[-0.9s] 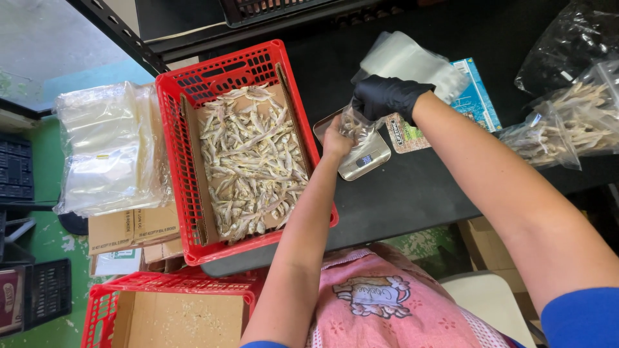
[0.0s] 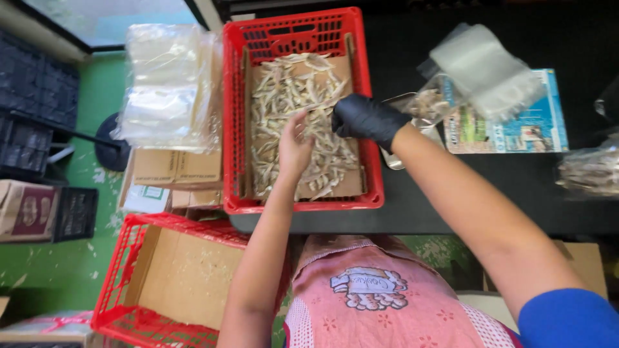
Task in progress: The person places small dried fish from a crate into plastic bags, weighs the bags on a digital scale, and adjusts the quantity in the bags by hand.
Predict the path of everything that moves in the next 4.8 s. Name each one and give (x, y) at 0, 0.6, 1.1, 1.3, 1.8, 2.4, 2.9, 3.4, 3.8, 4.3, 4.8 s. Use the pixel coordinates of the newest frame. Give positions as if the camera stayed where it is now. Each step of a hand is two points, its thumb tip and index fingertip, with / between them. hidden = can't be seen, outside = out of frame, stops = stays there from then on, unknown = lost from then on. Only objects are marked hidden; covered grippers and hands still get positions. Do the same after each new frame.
small dried fish: hidden (305, 125) (471, 70) (459, 88) (458, 100) hidden hidden hidden hidden hidden hidden
left hand: (313, 139)/(305, 111) (274, 162)/(271, 142) (408, 135)/(382, 92) (437, 132)/(402, 88) (432, 128)/(422, 103) (427, 132)/(419, 106) (427, 136)/(422, 107) (314, 128)/(314, 113) (285, 144)/(286, 138) (291, 143)/(294, 139) (295, 145)/(297, 142)
right hand: (337, 133)/(341, 130) (308, 131)/(306, 117) (479, 51)/(469, 29) (468, 78)/(455, 67) (465, 93)/(462, 94) (449, 110)/(452, 111) (445, 92)/(455, 98) (343, 143)/(345, 141) (309, 163)/(307, 154) (448, 74)/(446, 71) (456, 96)/(466, 79)

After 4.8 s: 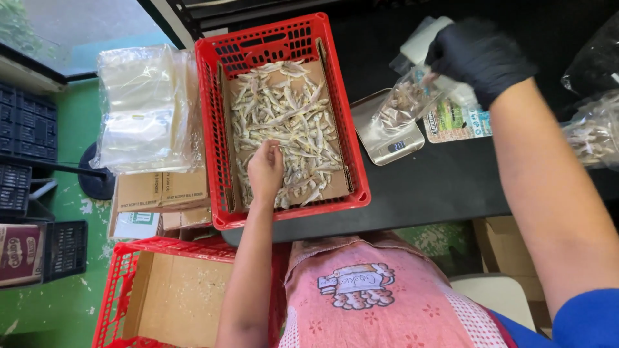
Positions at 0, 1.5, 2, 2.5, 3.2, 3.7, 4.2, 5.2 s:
clear zip bag of dried fish: (404, 102) (399, 105) (404, 104) (404, 104) (402, 111) (435, 153) (443, 168) (493, 161)
left hand: (276, 149)/(278, 145) (311, 149)/(315, 149) (298, 155)/(303, 159) (260, 148)/(269, 149) (375, 122)/(347, 90) (453, 123)/(449, 103) (464, 133)/(462, 123) (521, 111)/(521, 112)
right hand: (425, 82)/(433, 64) (425, 92)/(426, 92) (446, 59)/(437, 44) (427, 54)/(422, 40) (420, 101)/(426, 92) (457, 98)/(459, 51) (448, 106)/(449, 97) (564, 144)/(565, 138)

